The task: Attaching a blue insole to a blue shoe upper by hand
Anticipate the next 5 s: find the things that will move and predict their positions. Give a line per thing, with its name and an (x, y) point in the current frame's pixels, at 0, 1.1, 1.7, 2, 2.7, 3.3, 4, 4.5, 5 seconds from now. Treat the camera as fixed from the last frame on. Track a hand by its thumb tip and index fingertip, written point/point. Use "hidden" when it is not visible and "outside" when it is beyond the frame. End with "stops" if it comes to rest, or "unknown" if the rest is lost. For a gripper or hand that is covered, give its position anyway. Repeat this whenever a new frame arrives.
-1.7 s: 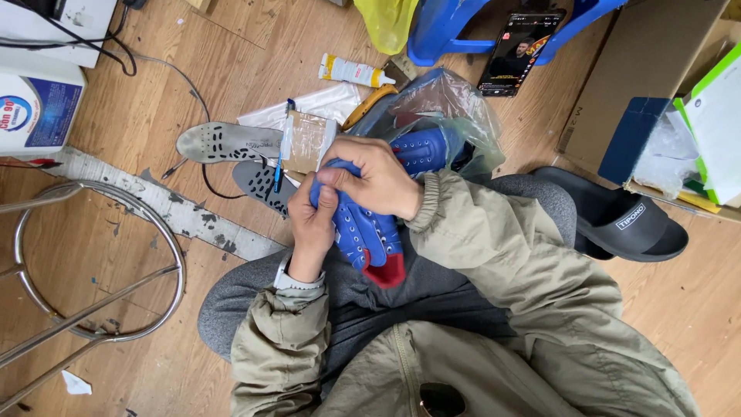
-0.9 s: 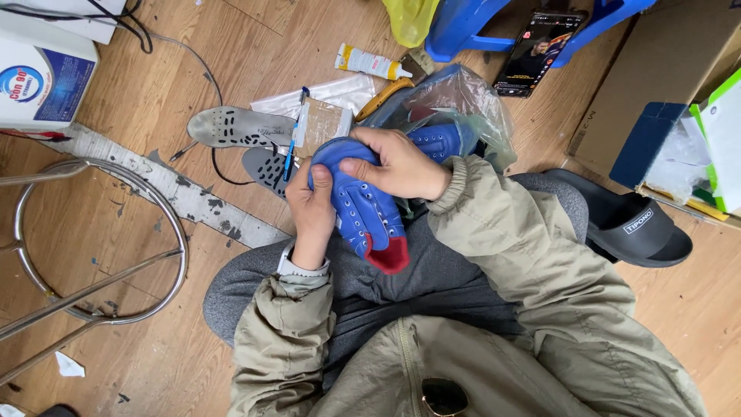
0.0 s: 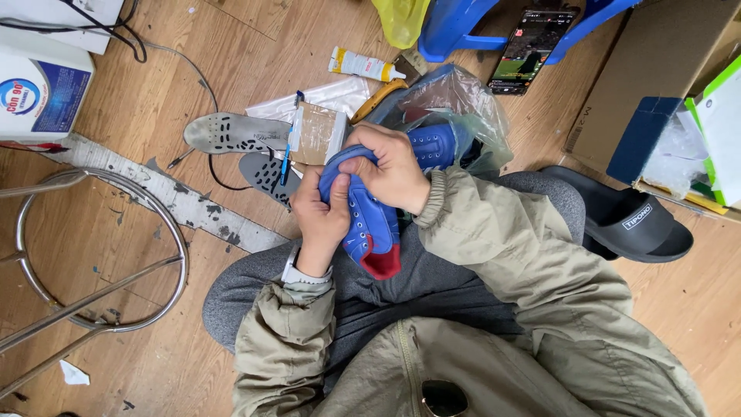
blue shoe with red collar: (366, 215) (357, 205) (357, 198) (355, 194) (355, 193) (356, 193) (355, 193) (351, 197) (346, 199)
left hand: (343, 172)/(341, 180) (332, 170)/(337, 183) (329, 174)/(333, 177) (325, 170)/(329, 175) (324, 173)/(328, 175) (325, 173)/(329, 176) (324, 173)/(328, 174) (328, 171)/(335, 178) (326, 181)/(335, 186)
right hand: (336, 158)/(345, 160) (351, 135)/(346, 136) (469, 61)/(463, 67) (595, 50)/(603, 31) (538, 68)/(567, 49) (565, 38)/(564, 42) (557, 63)/(568, 72) (341, 137)/(334, 130) (335, 179)/(331, 153)

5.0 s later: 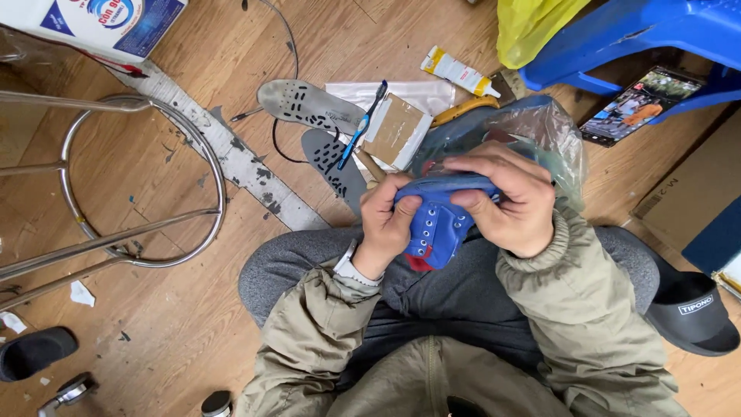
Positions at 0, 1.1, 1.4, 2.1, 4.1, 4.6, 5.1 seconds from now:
blue shoe with red collar: (440, 218) (449, 233) (446, 232) (440, 215) (450, 213) (450, 219) (463, 226)
left hand: (420, 192)/(421, 196) (420, 193)/(425, 198) (418, 192)/(423, 196) (405, 182)/(411, 182) (423, 194)/(419, 178) (435, 188)/(431, 179) (438, 200)/(436, 187)
right hand: (447, 199)/(444, 168) (470, 203)/(467, 176) (458, 206)/(458, 176) (439, 180)/(438, 166) (473, 164)/(470, 149) unknown

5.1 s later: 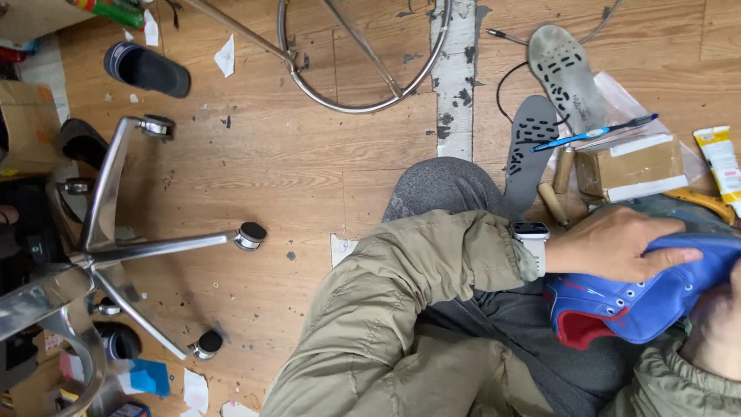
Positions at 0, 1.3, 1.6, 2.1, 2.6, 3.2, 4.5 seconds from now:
blue shoe with red collar: (639, 294) (687, 230) (675, 248) (697, 261) (696, 264) (732, 274) outside
left hand: (687, 257)/(673, 244) (679, 208)/(656, 208) (682, 230)/(660, 228) (702, 247)/(673, 247) (664, 241)/(626, 249) (690, 250)/(659, 254) outside
right hand: (740, 261)/(728, 231) outside outside outside outside outside outside

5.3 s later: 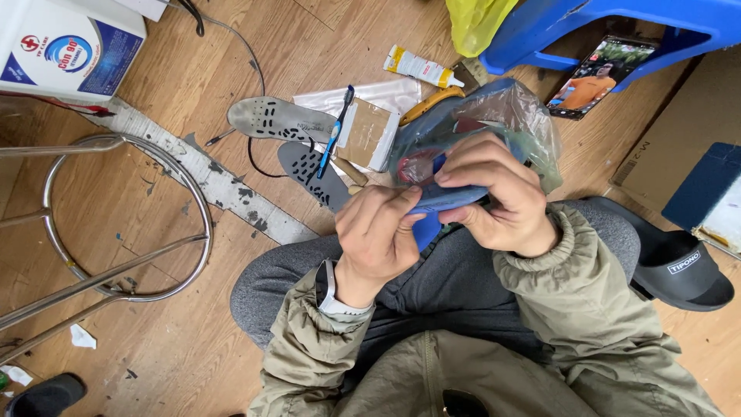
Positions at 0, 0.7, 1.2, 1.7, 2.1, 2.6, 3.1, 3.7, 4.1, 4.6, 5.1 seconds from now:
blue shoe with red collar: (433, 208) (430, 221) (435, 197) (412, 182) (423, 184) (397, 208) (381, 242) (360, 223) (381, 235) (415, 236) (423, 249)
left hand: (423, 206)/(426, 189) (419, 209)/(431, 198) (406, 211)/(401, 188) (402, 202)/(416, 195) (387, 259)/(323, 169) (411, 278)/(336, 194) (388, 305)/(344, 216) (367, 225)/(315, 185) (397, 220)/(363, 191) (442, 242)/(398, 194) (386, 217)/(407, 182)
right hand: (440, 216)/(439, 182) (423, 227)/(427, 207) (487, 205)/(483, 176) (439, 216)/(432, 202) (487, 180)/(492, 190) (441, 169)/(455, 162) (408, 186)/(412, 188) (400, 203)/(401, 190) (370, 220)/(387, 177) (420, 195)/(414, 176) (427, 207)/(402, 197)

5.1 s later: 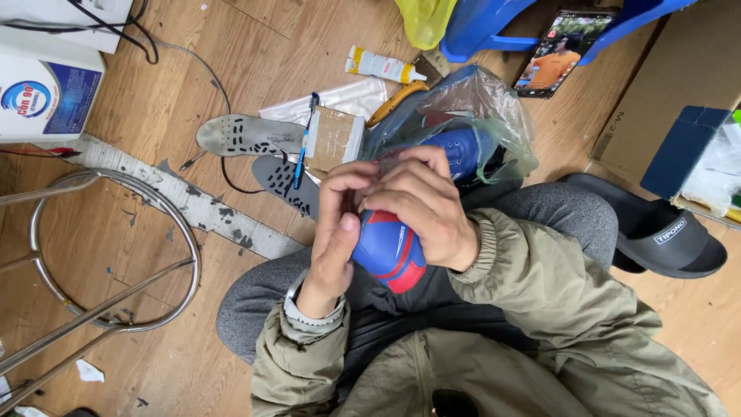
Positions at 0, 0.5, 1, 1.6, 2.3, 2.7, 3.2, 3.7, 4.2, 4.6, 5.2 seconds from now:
blue shoe with red collar: (387, 247) (388, 255) (393, 256) (399, 268) (400, 246) (389, 242) (405, 247) (404, 247) (406, 236) (415, 245) (400, 238)
left hand: (346, 220)/(367, 182) (358, 244)/(383, 166) (363, 235)/(387, 163) (332, 226)/(386, 158) (345, 206)/(390, 152) (329, 222)/(370, 186) (357, 234)/(393, 199) (359, 231)/(393, 202) (356, 218)/(390, 169) (371, 227)/(413, 181) (347, 218)/(399, 170)
right hand: (381, 205)/(359, 198) (366, 218)/(353, 208) (366, 214)/(359, 209) (365, 219)/(358, 213) (375, 225)/(378, 195) (366, 202)/(374, 186) (391, 249)/(388, 195) (380, 215)/(382, 198) (385, 220)/(385, 183) (396, 203)/(390, 190) (384, 194)/(386, 185)

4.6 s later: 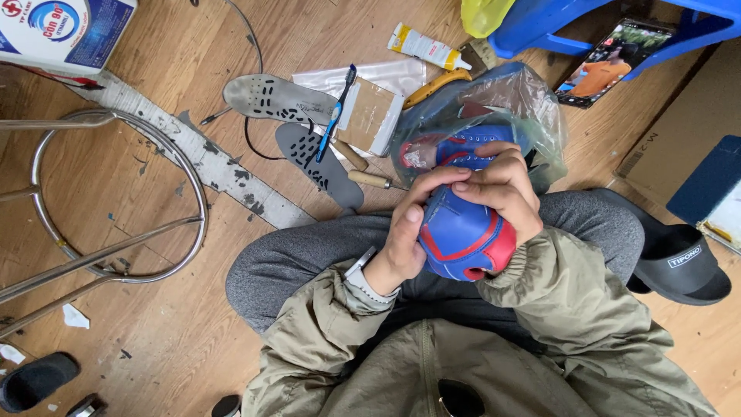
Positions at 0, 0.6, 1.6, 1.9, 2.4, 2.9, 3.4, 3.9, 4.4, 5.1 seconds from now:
blue shoe with red collar: (463, 233) (447, 223) (445, 234) (448, 238) (456, 238) (432, 221) (441, 225) (439, 197) (402, 209) (404, 221)
left hand: (415, 208)/(463, 168) (392, 195)/(450, 154) (401, 209)/(436, 196) (406, 211)/(438, 203) (417, 216)/(467, 183) (389, 195)/(425, 142) (421, 212)/(430, 133) (468, 248)/(413, 151) (412, 182)/(389, 159) (428, 217)/(400, 170)
right hand: (457, 185)/(450, 171) (446, 175)/(446, 166) (465, 209)/(446, 203) (474, 216)/(447, 209) (482, 201)/(454, 195) (418, 168)/(441, 139) (421, 191)/(415, 167) (427, 208)/(429, 148) (407, 211)/(415, 156) (406, 222)/(409, 182)

